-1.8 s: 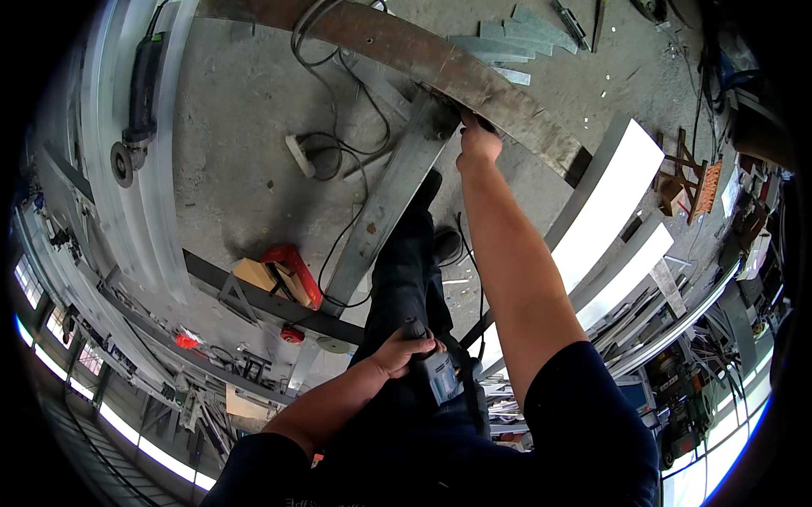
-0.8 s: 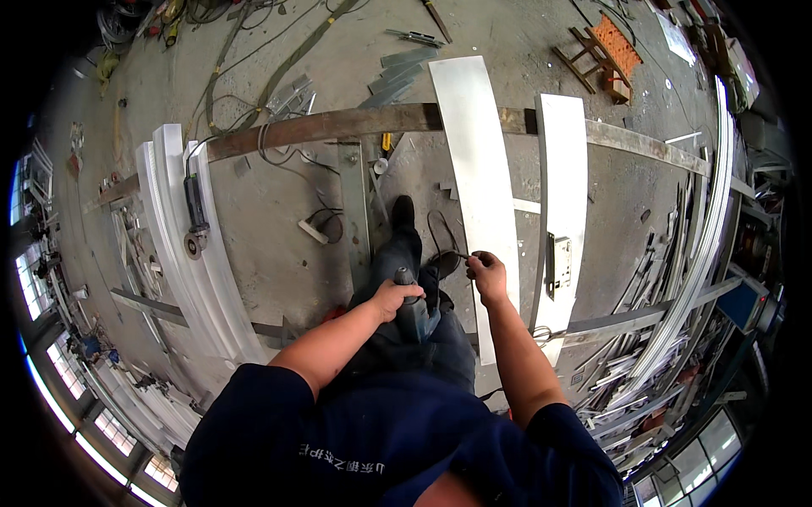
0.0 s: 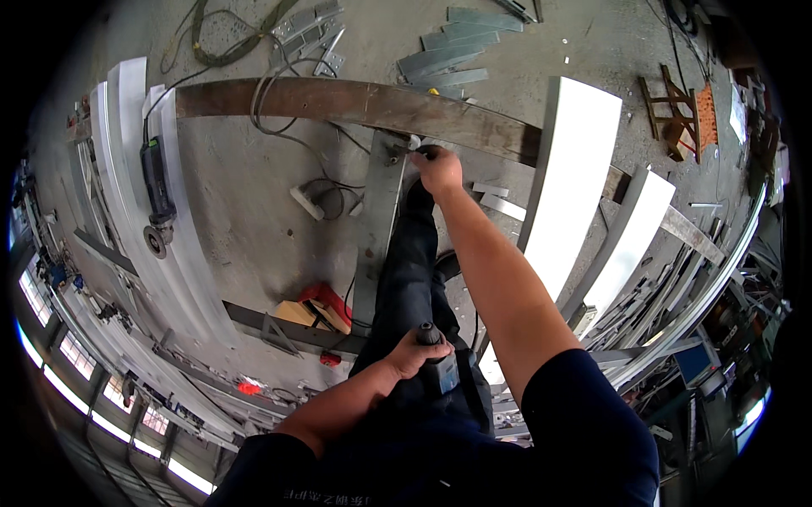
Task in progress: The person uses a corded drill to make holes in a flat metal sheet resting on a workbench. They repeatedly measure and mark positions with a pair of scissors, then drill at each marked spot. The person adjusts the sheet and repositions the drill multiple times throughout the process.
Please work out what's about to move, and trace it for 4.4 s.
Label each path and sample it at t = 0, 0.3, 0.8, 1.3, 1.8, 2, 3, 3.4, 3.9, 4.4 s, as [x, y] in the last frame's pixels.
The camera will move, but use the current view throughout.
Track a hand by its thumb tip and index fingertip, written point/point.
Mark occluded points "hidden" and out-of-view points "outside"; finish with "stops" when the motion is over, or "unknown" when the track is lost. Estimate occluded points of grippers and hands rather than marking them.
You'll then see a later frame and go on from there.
blue corded electric drill: [439, 364] [446, 359] [445, 358] [450, 345] [459, 414] [471, 441] [452, 454] [457, 455] [456, 461] [478, 478]
large dark twist drill bit: hidden hidden hidden [510, 314] [570, 451] [542, 440] [529, 481] [523, 470] [521, 471] [532, 500]
left hand: [447, 349]/[445, 346] [452, 346]/[449, 344] [451, 342]/[450, 339] [456, 331]/[453, 329] [492, 424]/[486, 380] [487, 449]/[486, 435] [470, 464]/[465, 448] [469, 464]/[467, 451] [464, 470]/[461, 460] [460, 489]/[469, 480]
right hand: [413, 156]/[419, 156] [408, 144]/[419, 146] [430, 137]/[433, 141] [508, 320]/[500, 304] [549, 458]/[543, 451] [503, 462]/[518, 432] [517, 487]/[512, 478] [508, 481]/[507, 467] [499, 484]/[501, 472] [515, 506]/[514, 502]

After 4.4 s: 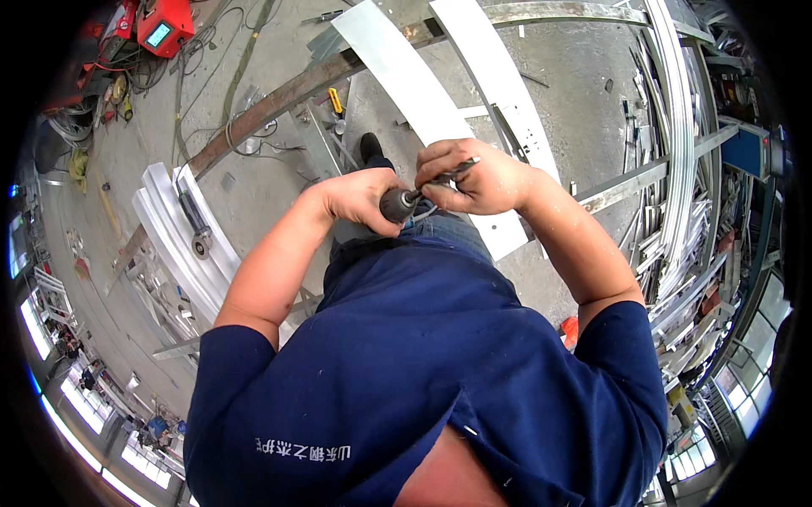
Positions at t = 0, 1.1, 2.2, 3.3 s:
blue corded electric drill: [397, 207] [422, 199] [385, 179] [419, 164]
large dark twist drill bit: [449, 175] [527, 164] [415, 110] [411, 68]
left hand: [394, 234]/[399, 221] [439, 222]/[436, 204] [413, 183]/[406, 169] [435, 131]/[438, 133]
right hand: [434, 193]/[426, 188] [526, 149]/[505, 158] [481, 136]/[455, 129] [451, 167]/[460, 121]

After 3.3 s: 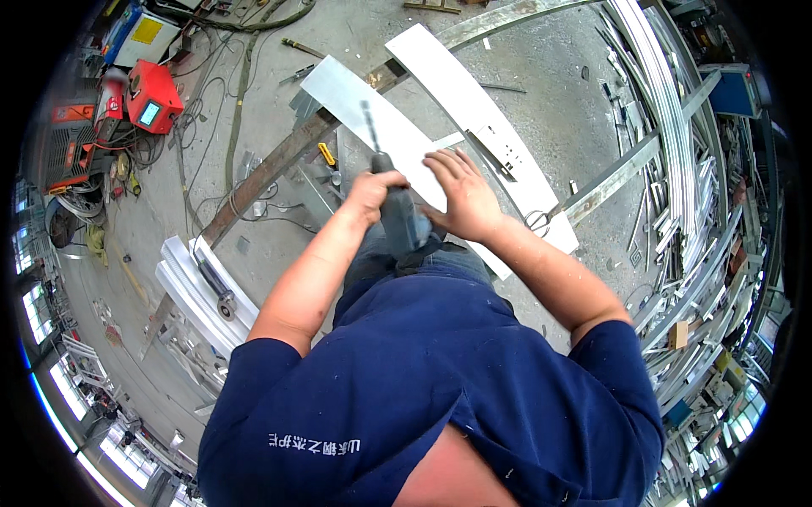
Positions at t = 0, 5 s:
blue corded electric drill: [398, 213] [511, 215]
large dark twist drill bit: [370, 125] [556, 190]
left hand: [406, 179]/[410, 179] [306, 249]/[309, 233]

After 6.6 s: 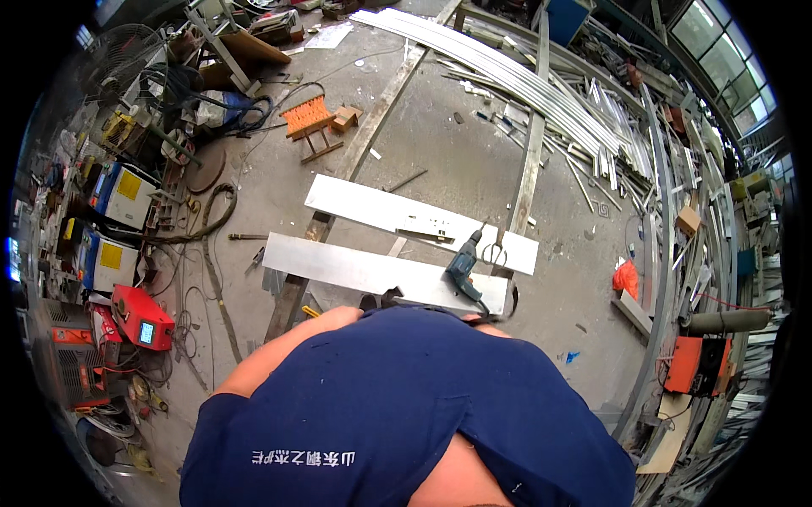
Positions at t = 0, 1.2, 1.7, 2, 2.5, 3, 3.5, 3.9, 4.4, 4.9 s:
left hand: [367, 327]/[363, 323] [324, 388]/[326, 383] [333, 398]/[336, 392] [331, 405]/[335, 398] [330, 387]/[333, 369] [355, 334]/[355, 334] [409, 322]/[410, 320] [388, 326]/[389, 321] [359, 335]/[361, 338] [351, 339]/[347, 349]
right hand: [452, 326]/[448, 318] [466, 340]/[463, 332] [485, 362]/[484, 355] [492, 374]/[494, 367] [495, 384]/[497, 376] [441, 336]/[435, 329] [425, 321]/[419, 318] [439, 326]/[434, 327] [464, 317]/[459, 324] [465, 336]/[467, 341]

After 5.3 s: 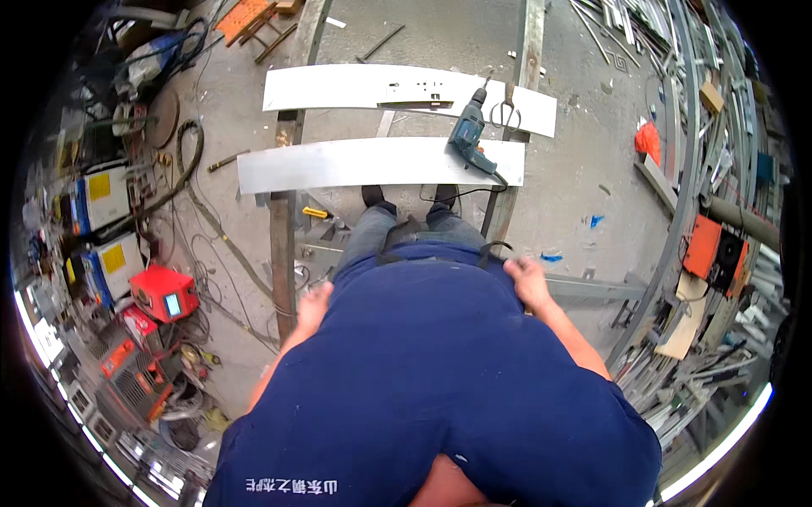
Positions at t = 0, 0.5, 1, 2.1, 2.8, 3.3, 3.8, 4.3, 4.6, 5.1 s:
blue corded electric drill: [468, 133] [468, 133] [468, 133] [503, 171] [431, 167] [439, 179] [439, 171] [424, 161] [457, 140] [505, 209]
large dark twist drill bit: [488, 79] [488, 79] [488, 79] hidden hidden [419, 69] [423, 76] [385, 85] [363, 82] [467, 177]
left hand: [323, 288]/[325, 290] [349, 262]/[344, 271] [380, 313]/[368, 326] [441, 180]/[422, 184] [447, 131]/[447, 123] [454, 150]/[454, 142] [459, 151]/[452, 133] [429, 128]/[428, 127] [419, 90]/[428, 96] [506, 180]/[507, 188]
right hand: [510, 266]/[510, 270] [478, 280]/[481, 271] [516, 283]/[517, 283] [491, 165]/[486, 157] [487, 158]/[474, 135] [431, 126]/[432, 122] [431, 131]/[433, 127] [443, 129]/[428, 93] [484, 192]/[478, 142] [533, 234]/[520, 191]

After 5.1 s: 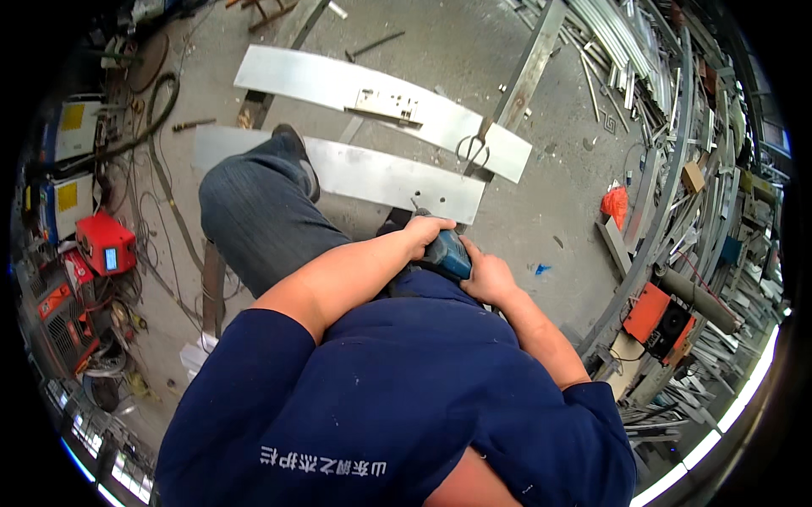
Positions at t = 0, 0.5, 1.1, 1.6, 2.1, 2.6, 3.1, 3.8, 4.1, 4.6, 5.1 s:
blue corded electric drill: [444, 250] [429, 243] [428, 237] [427, 237] [418, 224] [425, 218] [440, 228] stops
large dark twist drill bit: [415, 204] [403, 196] [398, 191] [398, 190] [395, 187] [397, 183] [401, 189] stops
left hand: [453, 219]/[452, 227] [432, 223]/[419, 222] [430, 219]/[402, 214] [430, 219]/[402, 214] [424, 197]/[427, 211] [425, 193]/[430, 205] [438, 203]/[440, 215] stops
right hand: [467, 282]/[465, 235] [445, 274]/[446, 229] [442, 267]/[441, 222] [442, 266]/[440, 221] [431, 251]/[438, 211] [442, 241]/[442, 204] [456, 253]/[452, 214] [452, 261]/[451, 219] [457, 258]/[453, 218] stops

